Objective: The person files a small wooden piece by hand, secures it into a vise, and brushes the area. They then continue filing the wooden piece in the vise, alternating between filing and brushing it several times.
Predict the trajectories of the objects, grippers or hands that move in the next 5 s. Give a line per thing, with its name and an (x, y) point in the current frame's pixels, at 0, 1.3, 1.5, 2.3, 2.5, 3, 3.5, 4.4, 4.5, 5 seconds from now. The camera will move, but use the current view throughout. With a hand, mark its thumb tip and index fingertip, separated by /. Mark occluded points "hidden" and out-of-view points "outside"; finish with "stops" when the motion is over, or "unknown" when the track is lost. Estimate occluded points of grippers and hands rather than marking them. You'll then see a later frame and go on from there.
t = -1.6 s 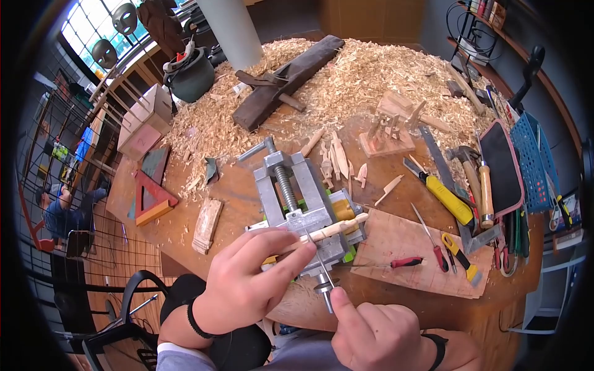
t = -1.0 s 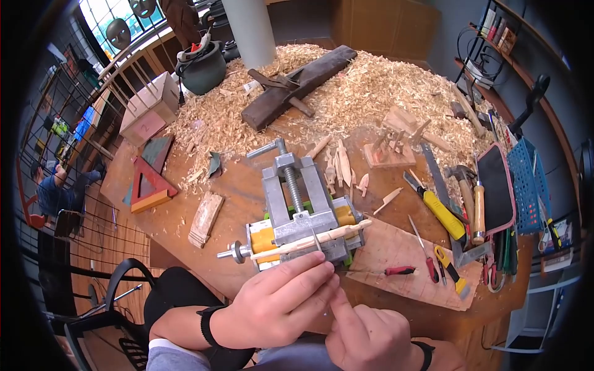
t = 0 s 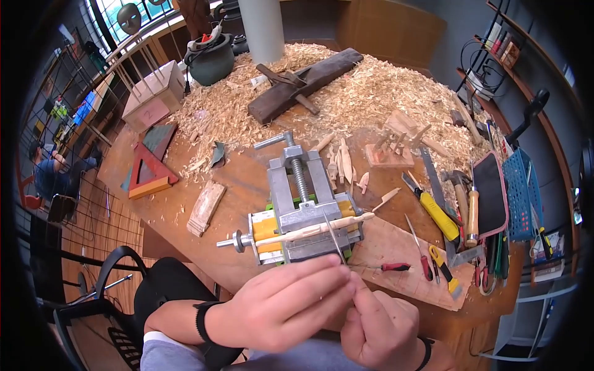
red-handled needle file: (338, 249) (324, 240) (322, 234) (320, 234) (326, 247) (377, 248) (380, 264) (259, 282) stops
yellow and black brush: (445, 271) (445, 271) (445, 271) (445, 271) (445, 271) (445, 271) (445, 271) (445, 271) (446, 271) (449, 241)
left hand: (329, 301)/(339, 286) (328, 300)/(334, 272) (326, 299)/(333, 269) (325, 298)/(333, 270) (325, 303)/(334, 275) (288, 253)/(290, 219) (303, 250)/(304, 226) (272, 261)/(261, 249) (271, 259)/(261, 248) (270, 265)/(261, 256)
right hand: (356, 310)/(354, 273) (337, 307)/(332, 278) (337, 304)/(332, 277) (340, 310)/(336, 286) (342, 315)/(338, 290) (394, 293)/(389, 255) (399, 303)/(394, 272) (468, 273)/(472, 265) (462, 281)/(466, 269) (427, 251)/(427, 240)

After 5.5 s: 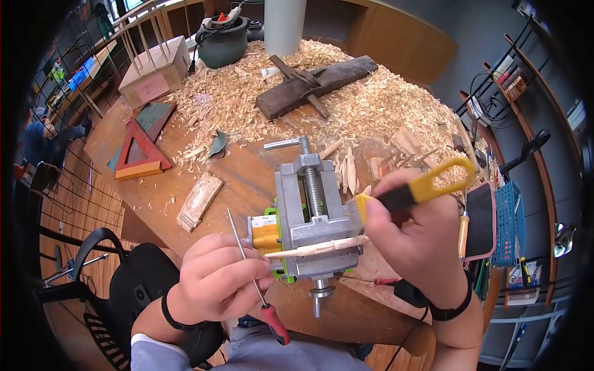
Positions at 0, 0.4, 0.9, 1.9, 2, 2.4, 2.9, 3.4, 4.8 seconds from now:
red-handled needle file: (258, 288) (269, 298) (354, 316) (356, 293) (356, 293) (356, 299) (354, 303) (353, 295) (359, 289)
yellow and black brush: (404, 195) (432, 242) (408, 258) stops
left hand: (268, 277)/(263, 268) (284, 293)/(282, 284) (350, 316)/(364, 302) (344, 292)/(359, 277) (344, 292)/(358, 277) (344, 295)/(356, 278) (345, 297)/(355, 281) (347, 292)/(355, 274) (351, 291)/(359, 271)
right hand: (366, 217)/(374, 205) (417, 244)/(426, 241) (400, 305)/(405, 279) (360, 315)/(359, 287) (361, 315)/(358, 288) (358, 316)/(354, 290) (357, 316)/(354, 293) (354, 314)/(349, 289) (362, 306)/(357, 277)

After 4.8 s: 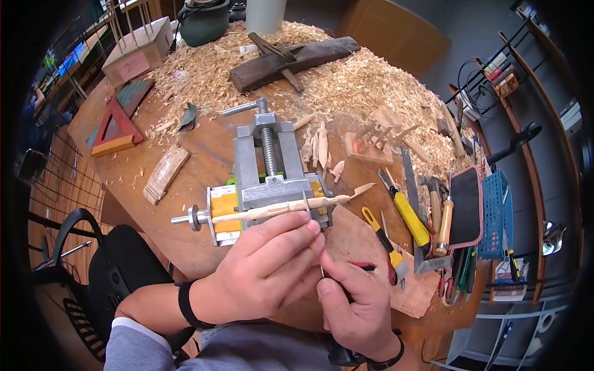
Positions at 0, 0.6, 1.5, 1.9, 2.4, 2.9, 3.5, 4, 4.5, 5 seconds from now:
red-handled needle file: (320, 267) (320, 264) (320, 277) (320, 251) (326, 278) (318, 241) (326, 277) (343, 270) (235, 254) (233, 242)
yellow and black brush: (384, 240) (384, 240) (384, 240) (384, 240) (384, 240) (384, 240) (384, 240) (384, 240) (387, 239) (434, 229)
left hand: (312, 269)/(319, 244) (310, 267)/(318, 239) (310, 273)/(318, 256) (309, 259)/(318, 231) (315, 276)/(321, 261) (312, 261)/(314, 235) (309, 271)/(321, 255) (294, 290)/(304, 273) (235, 256)/(250, 272) (232, 245)/(247, 256)
right hand: (325, 288)/(319, 254) (325, 282)/(316, 246) (320, 290)/(319, 266) (318, 271)/(313, 242) (329, 295)/(323, 263) (320, 265)/(312, 234) (326, 294)/(322, 269) (339, 291)/(353, 279) (386, 251)/(397, 244) (389, 218)/(394, 216)

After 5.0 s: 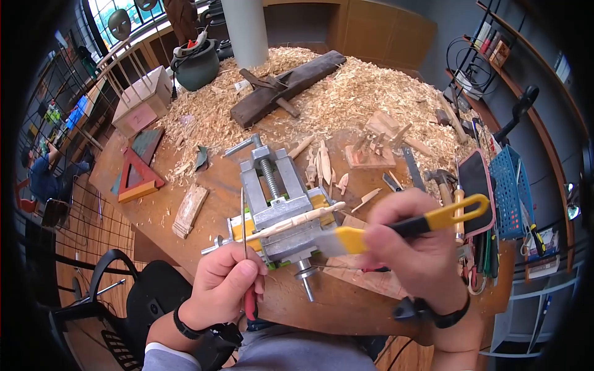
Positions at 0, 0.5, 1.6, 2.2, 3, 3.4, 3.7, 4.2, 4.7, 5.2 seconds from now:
red-handled needle file: (247, 260) (241, 258) (179, 228) (283, 253) (408, 262) (354, 269) (323, 239) (316, 234) (319, 239) (322, 244)
red-handled needle file: (403, 247) (403, 247) (403, 247) (425, 249) (406, 253) stops
yellow and black brush: (404, 228) (391, 178) (422, 245) stops
left hand: (246, 262)/(261, 270) (238, 259)/(252, 266) (184, 208)/(181, 183) (189, 192)/(185, 179) (323, 306)/(335, 295) (301, 262)/(311, 244) (303, 262)/(312, 238) (304, 263)/(312, 241) (303, 264)/(306, 246) (303, 265)/(306, 245)
right hand: (367, 224)/(374, 221) (334, 183)/(345, 180) (417, 263)/(427, 249) (421, 275)/(424, 257) (409, 271)/(413, 274) (374, 283)/(379, 243) (337, 283)/(333, 241) (330, 282)/(323, 241) (330, 285)/(322, 243) (332, 287)/(323, 247)

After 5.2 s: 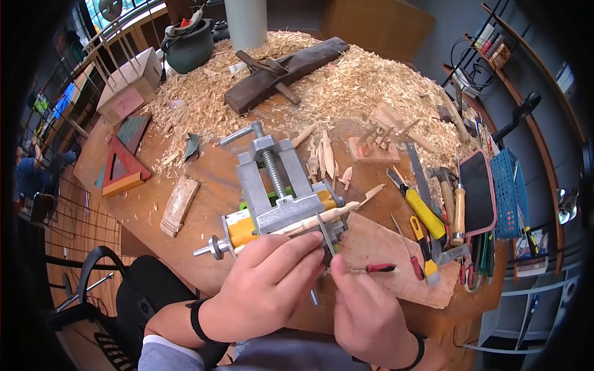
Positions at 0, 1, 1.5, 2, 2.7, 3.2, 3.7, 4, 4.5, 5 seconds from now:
red-handled needle file: (330, 247) (404, 241) (401, 264) stops
red-handled needle file: hidden hidden hidden hidden hidden hidden (458, 201) (474, 213) (385, 273) (355, 267)
left hand: (313, 272)/(320, 252) (341, 284)/(351, 270) (369, 300)/(368, 292) (370, 304)/(371, 292) (359, 307)/(363, 295) (343, 320)/(351, 307) (353, 325)/(361, 309) (370, 320)/(373, 303) (385, 292)/(385, 283) (321, 285)/(333, 268)
right hand: (344, 294)/(337, 253) (416, 274)/(421, 261) (491, 261)/(494, 258) (477, 265)/(480, 267) (473, 262)/(476, 258) (449, 187)/(448, 189) (459, 199)/(458, 199) (487, 193)/(483, 192) (400, 281)/(399, 251) (357, 291)/(359, 247)

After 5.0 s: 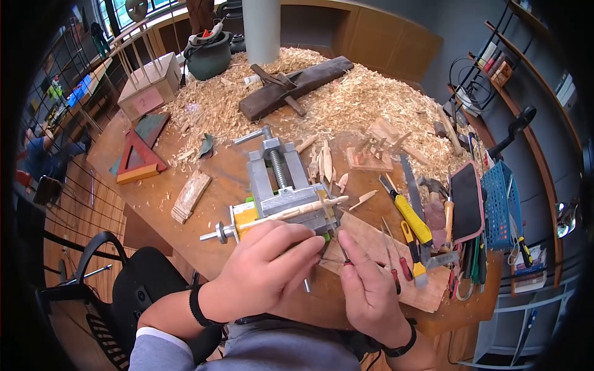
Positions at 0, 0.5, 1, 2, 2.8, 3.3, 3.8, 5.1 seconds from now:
red-handled needle file: (342, 249) (326, 236) (323, 234) (321, 230) (321, 232) (322, 231) (322, 226) (344, 233)
left hand: (310, 261)/(321, 243) (310, 255)/(321, 229) (309, 257)/(319, 230) (305, 260)/(317, 234) (305, 262)/(316, 238) (306, 262)/(317, 237) (305, 258)/(316, 232) (290, 256)/(295, 237)
right hand: (343, 272)/(346, 231) (332, 271)/(330, 234) (338, 272)/(328, 238) (334, 269)/(326, 233) (331, 285)/(326, 250) (332, 276)/(327, 240) (334, 273)/(327, 240) (352, 257)/(344, 222)

